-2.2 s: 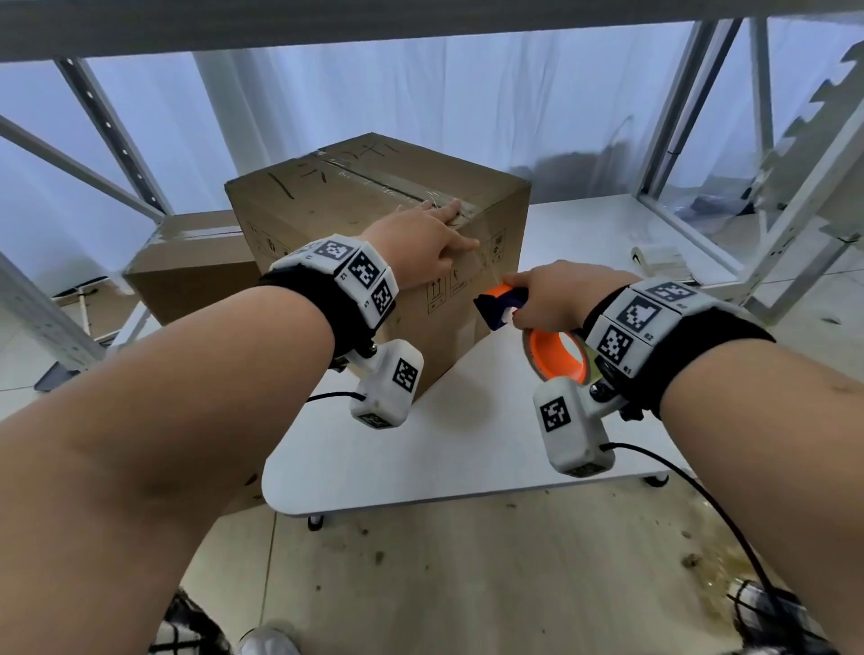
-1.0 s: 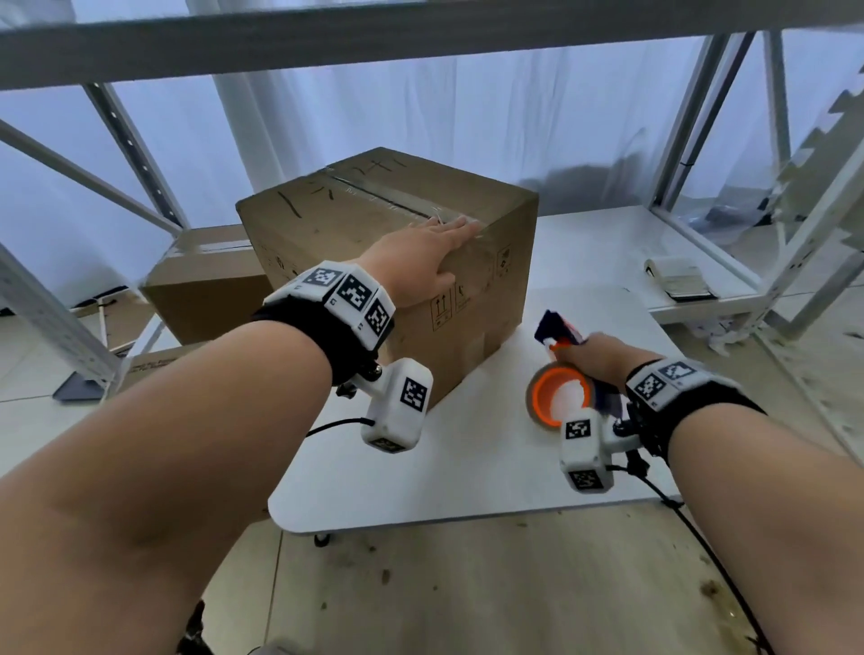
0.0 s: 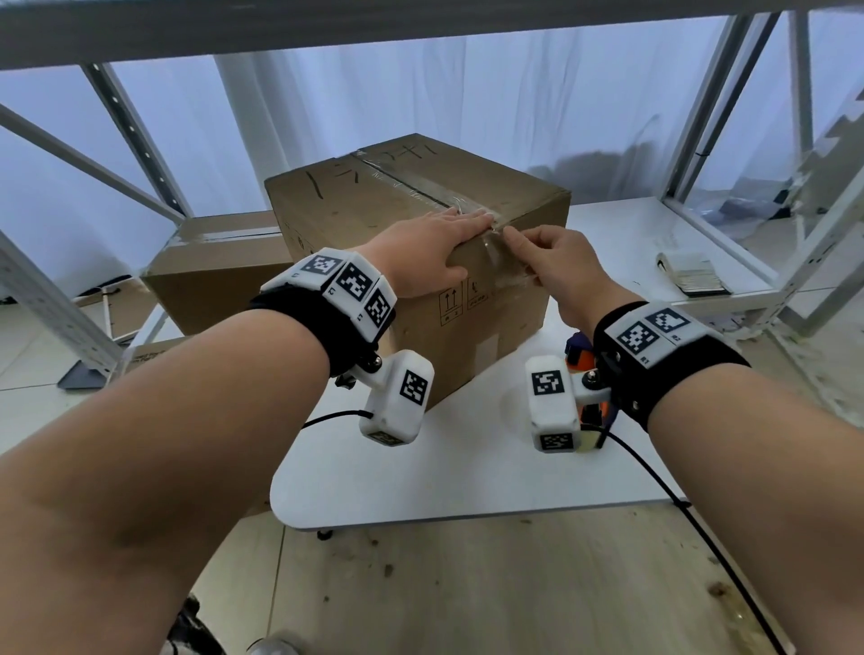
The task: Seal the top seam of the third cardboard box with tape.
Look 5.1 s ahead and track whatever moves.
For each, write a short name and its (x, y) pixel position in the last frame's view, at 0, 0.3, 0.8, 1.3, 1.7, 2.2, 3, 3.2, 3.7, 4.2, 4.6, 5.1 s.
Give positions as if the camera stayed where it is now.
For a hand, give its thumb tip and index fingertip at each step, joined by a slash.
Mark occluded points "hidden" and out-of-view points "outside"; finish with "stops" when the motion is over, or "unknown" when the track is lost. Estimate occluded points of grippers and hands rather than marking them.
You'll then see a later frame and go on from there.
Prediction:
large cardboard box with handwritten numbers: (421, 250) (421, 250) (421, 250) (421, 250) (429, 226) (380, 246) (305, 303) (306, 308) (304, 312) (364, 299) (383, 305) (355, 300)
left hand: (464, 265)/(493, 206) (465, 264)/(492, 206) (464, 264)/(493, 207) (467, 261)/(495, 208) (465, 215)/(484, 207) (427, 214)/(437, 205) (384, 237)/(385, 222) (322, 236)/(318, 224) (281, 242)/(284, 226) (373, 255)/(381, 239) (371, 250)/(380, 229) (349, 268)/(360, 242)
right hand: (502, 231)/(503, 248) (496, 246)/(514, 276) (488, 261)/(501, 291) (498, 239)/(524, 251) (499, 211)/(491, 195) (458, 225)/(463, 208) (478, 239)/(448, 217) (459, 235)/(452, 232) (329, 267)/(387, 222) (464, 222)/(444, 220) (348, 317)/(428, 240) (368, 288)/(371, 280)

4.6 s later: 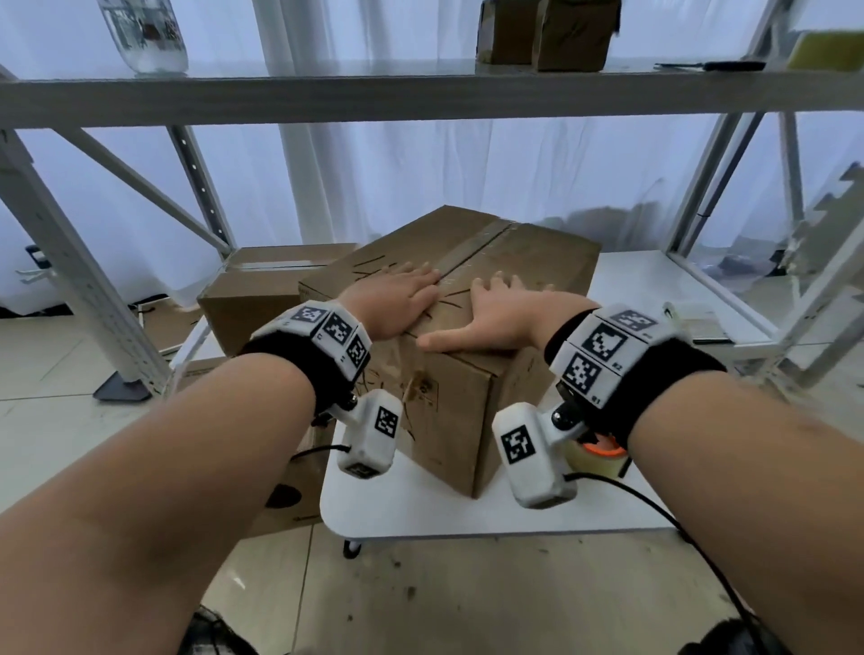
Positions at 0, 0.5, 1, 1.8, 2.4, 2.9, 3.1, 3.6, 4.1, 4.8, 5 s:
large cardboard box with handwritten numbers: (459, 335) (437, 328) (467, 320) (499, 311) (499, 311) (483, 321) (491, 321) stops
orange and blue tape dispenser: (602, 448) (602, 448) (602, 448) (597, 421) (679, 303) (529, 299) (513, 302) (486, 327) stops
left hand: (435, 289)/(438, 271) (419, 303)/(424, 281) (486, 298)/(498, 273) (505, 320)/(498, 284) (526, 312)/(525, 272) (427, 322)/(456, 284) (425, 316)/(452, 291) (430, 260)/(450, 301) (435, 315)/(444, 316) (386, 291)/(388, 306) (395, 291)/(390, 306)
right hand: (421, 343)/(479, 282) (437, 320)/(434, 314) (528, 301)/(504, 284) (601, 419)/(630, 380) (674, 299)/(701, 275) (507, 300)/(500, 242) (502, 319)/(511, 271) (492, 336)/(487, 282) (500, 346)/(489, 292) (481, 342)/(491, 287) (480, 338)/(494, 290)

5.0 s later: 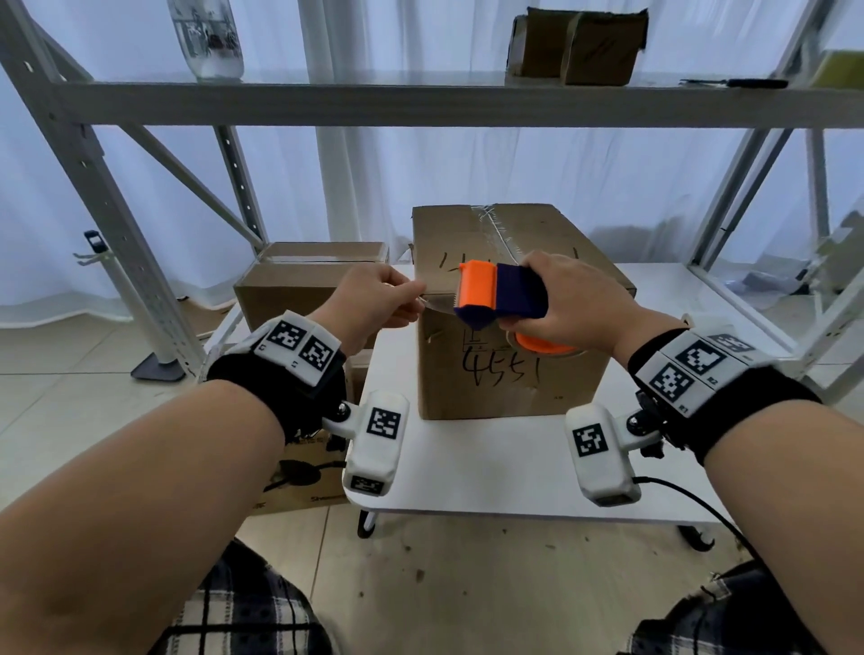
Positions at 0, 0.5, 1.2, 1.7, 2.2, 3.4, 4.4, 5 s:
orange and blue tape dispenser: (510, 303) (503, 308) (532, 363) (516, 372) (485, 362) (535, 291) (525, 273) (518, 282)
left hand: (425, 280)/(419, 294) (424, 284)/(414, 305) (417, 308)/(419, 319) (413, 286)/(416, 293) (433, 262)/(434, 269) (335, 279)/(326, 299) (342, 272)/(324, 291) (349, 297)/(334, 312)
right hand: (500, 326)/(516, 283) (495, 335)/(492, 265) (513, 356)/(489, 320) (488, 349)/(493, 353) (499, 396)/(477, 336) (511, 299)/(481, 246) (512, 267)/(475, 243) (504, 277)/(476, 251)

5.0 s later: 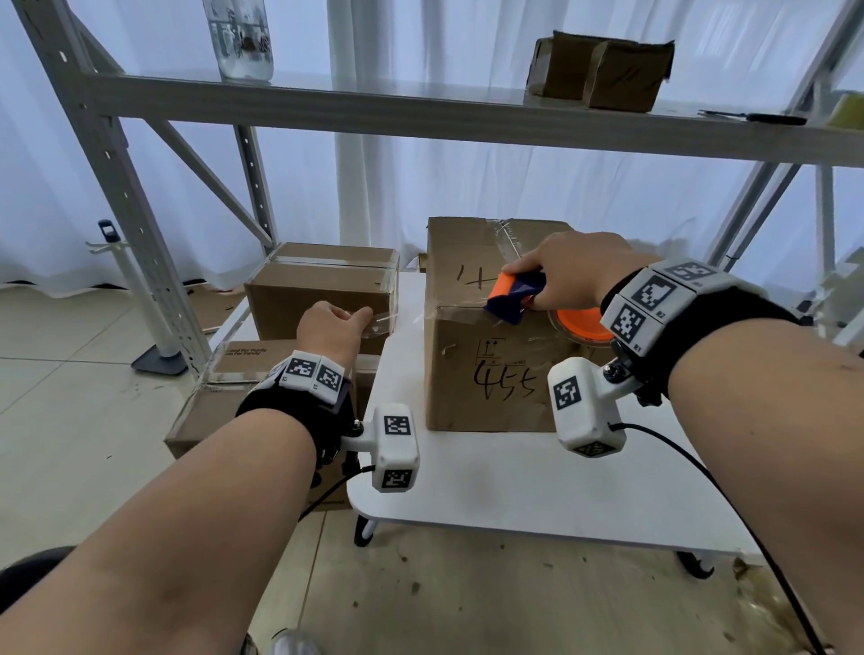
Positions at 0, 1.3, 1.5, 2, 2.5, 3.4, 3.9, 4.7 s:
left hand: (367, 303)/(350, 317) (428, 348)/(429, 376) (428, 366)/(425, 395) (419, 370)/(439, 365) (425, 364)/(427, 354) (447, 333)/(447, 277) (446, 313)/(450, 302) (456, 309)/(463, 284)

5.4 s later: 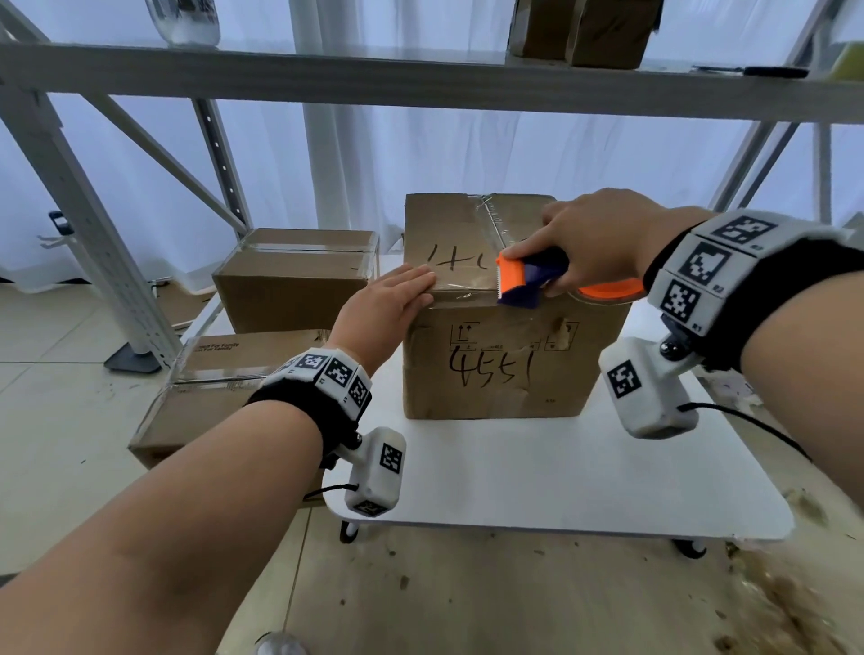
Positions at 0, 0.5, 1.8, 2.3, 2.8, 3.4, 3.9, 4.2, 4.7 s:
large cardboard box with handwritten numbers: (506, 305) (504, 306) (488, 305) (488, 308) (486, 306) (482, 307) (482, 308) (484, 306) (454, 301)
orange and blue tape dispenser: (560, 275) (559, 282) (543, 276) (548, 285) (550, 283) (545, 287) (584, 292) (587, 294) (528, 291)
left hand: (426, 293)/(431, 268) (478, 287)/(481, 263) (463, 321)/(448, 262) (464, 316)/(439, 256) (487, 330)/(475, 261) (482, 320)/(478, 260) (489, 322)/(481, 260) (522, 331)/(505, 261) (469, 319)/(466, 261)
right hand: (537, 285)/(496, 248) (534, 286)/(500, 248) (519, 288)/(484, 244) (524, 290)/(492, 247) (524, 284)/(490, 247) (518, 284)/(492, 254) (560, 292)/(527, 248) (560, 294)/(526, 251) (504, 286)/(487, 267)

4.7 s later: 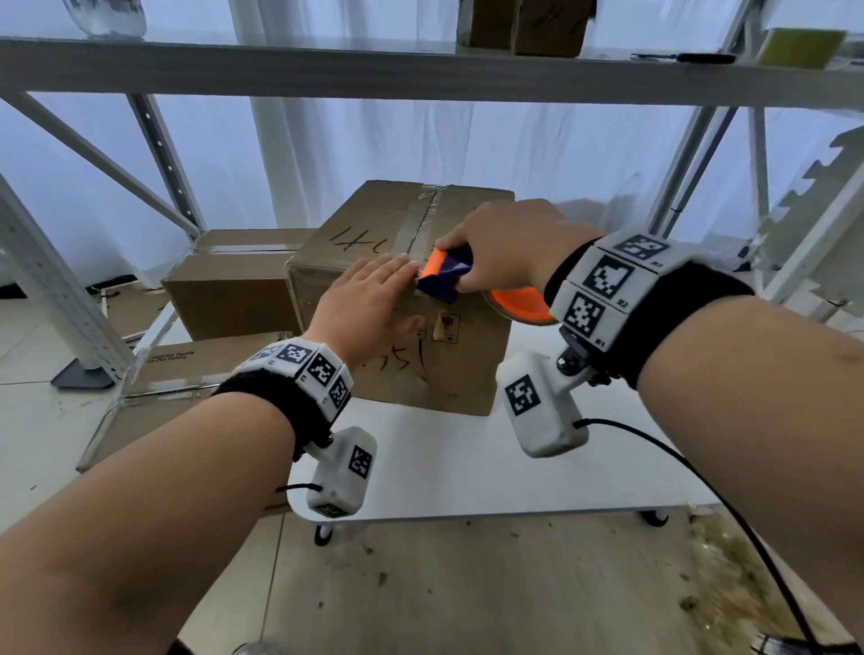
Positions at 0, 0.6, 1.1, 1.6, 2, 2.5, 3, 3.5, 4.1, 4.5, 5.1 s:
orange and blue tape dispenser: (479, 281) (513, 280) (509, 283) (526, 277) (528, 280) (533, 279) (554, 276) (571, 288) (562, 293) (592, 299) (592, 300)
left hand: (425, 312)/(418, 254) (421, 322)/(411, 250) (440, 316)/(444, 256) (438, 315)/(441, 259) (437, 315)/(440, 259) (441, 315)/(440, 260) (443, 316)/(441, 259) (434, 312)/(424, 255) (482, 315)/(483, 257) (474, 320)/(480, 263) (516, 316)/(505, 266)
right hand: (454, 277)/(438, 259) (485, 278)/(457, 240) (481, 283)/(459, 241) (498, 280)/(465, 232) (498, 285)/(471, 233) (502, 276)/(477, 229) (522, 281)/(493, 229) (539, 288)/(511, 242) (539, 310)/(515, 239) (570, 307)/(541, 243) (570, 308)/(546, 244)

